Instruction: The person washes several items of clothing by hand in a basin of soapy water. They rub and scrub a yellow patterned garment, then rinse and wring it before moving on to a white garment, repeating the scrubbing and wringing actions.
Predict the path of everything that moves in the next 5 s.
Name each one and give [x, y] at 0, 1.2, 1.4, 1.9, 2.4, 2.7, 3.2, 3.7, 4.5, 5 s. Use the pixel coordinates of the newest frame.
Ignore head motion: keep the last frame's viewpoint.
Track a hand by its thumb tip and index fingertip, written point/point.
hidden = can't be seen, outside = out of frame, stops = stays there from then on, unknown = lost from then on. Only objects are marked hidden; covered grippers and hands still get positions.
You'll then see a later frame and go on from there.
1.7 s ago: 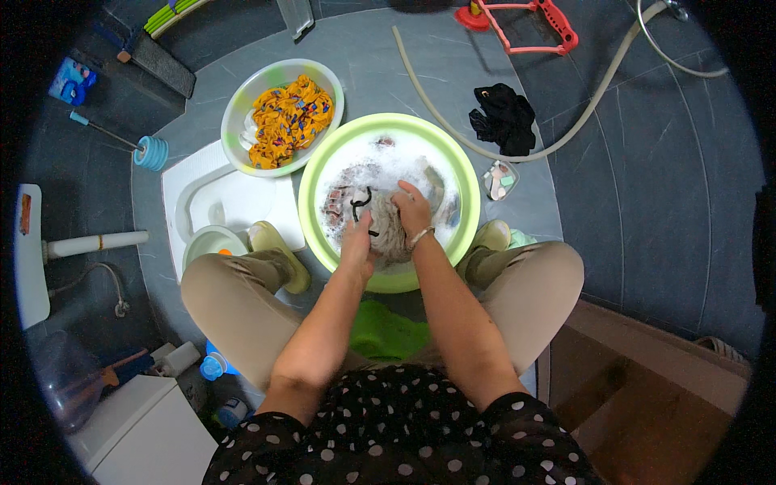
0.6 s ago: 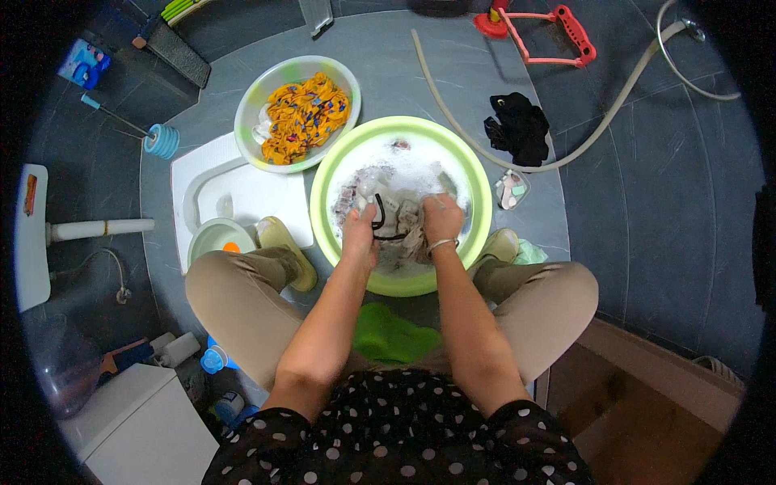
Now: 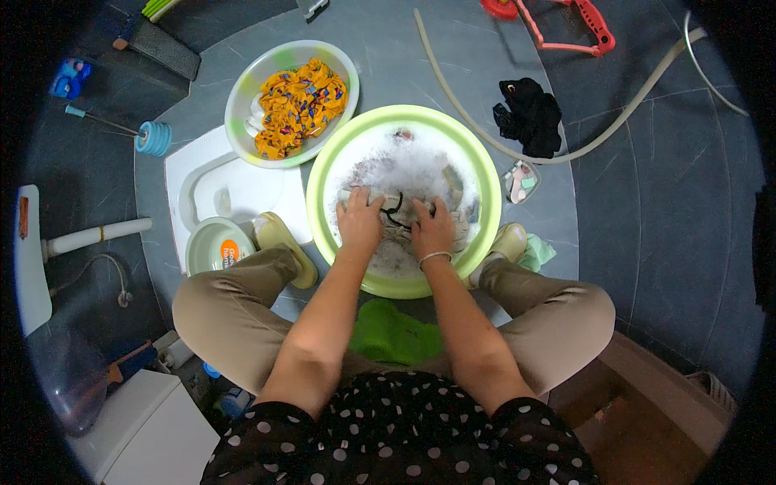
light grey shorts with black drawstring: [396, 221] [409, 216] [418, 215] [427, 193] [404, 204] [403, 208] [408, 205] [415, 201] [391, 231] [430, 207]
left hand: [375, 217]/[381, 197] [352, 202]/[361, 195] [352, 193]/[363, 178] [362, 180]/[355, 165] [370, 228]/[391, 196] [371, 224]/[386, 203] [367, 242]/[371, 236] [365, 206]/[378, 183] [380, 212]/[399, 220] [387, 210]/[400, 202]
right hand: [421, 223]/[419, 204] [444, 216]/[450, 187] [468, 202]/[466, 175] [501, 182]/[497, 145] [428, 224]/[424, 191] [421, 227]/[423, 217] [421, 218]/[420, 210] [453, 199]/[447, 174] [399, 237]/[398, 215] [462, 195]/[471, 169]

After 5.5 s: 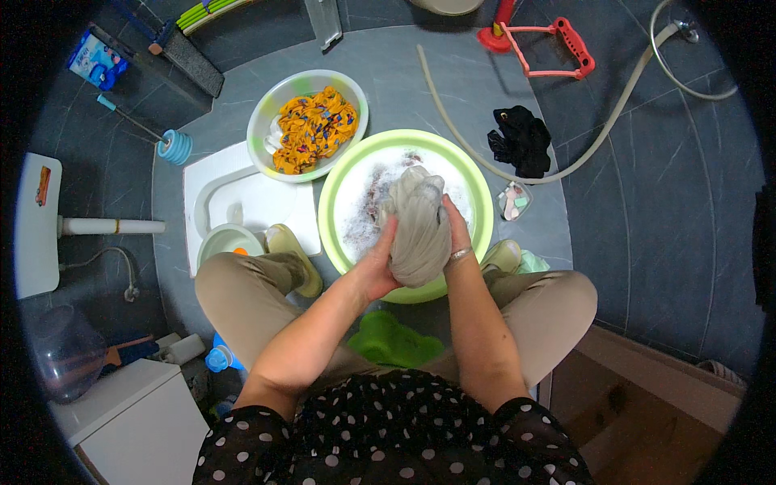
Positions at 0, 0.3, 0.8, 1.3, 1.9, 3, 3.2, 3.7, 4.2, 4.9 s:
light grey shorts with black drawstring: [417, 227] [404, 232] [394, 220] [405, 230] [398, 237] [314, 132] stops
grey garment with pink and blue print: hidden hidden hidden hidden hidden [415, 230] [430, 229] [416, 231] [390, 246] [394, 237]
left hand: [399, 219]/[424, 227] [427, 258]/[424, 246] [408, 234]/[401, 227] [391, 213]/[417, 223] [420, 260]/[389, 240] [386, 218]/[382, 225] [391, 219]/[407, 228] [384, 225]/[395, 227] [380, 216]/[405, 228] [393, 222]/[401, 229]
right hand: [444, 195]/[418, 193] [412, 208]/[407, 203] [433, 181]/[424, 176] [440, 183]/[419, 179] [393, 217]/[398, 213] [420, 228]/[421, 227] [383, 236]/[385, 233] [393, 221]/[395, 217] [392, 236]/[398, 230] [407, 224]/[406, 226]

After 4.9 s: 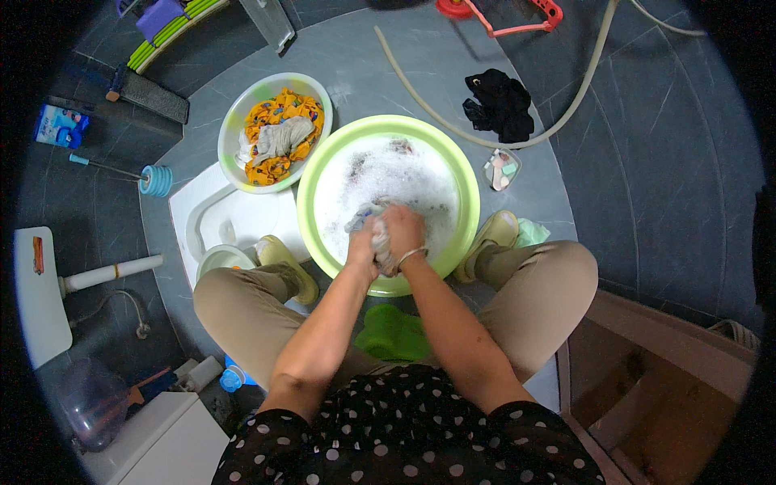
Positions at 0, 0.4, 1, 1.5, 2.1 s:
grey garment with pink and blue print: [377, 230] [394, 223] [373, 226] [386, 236] [382, 221]
left hand: [372, 216]/[384, 221] [394, 241]/[390, 238] [348, 198]/[389, 199] [381, 213]/[387, 218] [346, 221]/[336, 196]
right hand: [388, 214]/[388, 216] [430, 214]/[433, 223] [349, 257]/[352, 241] [403, 212]/[401, 211] [429, 196]/[427, 195]

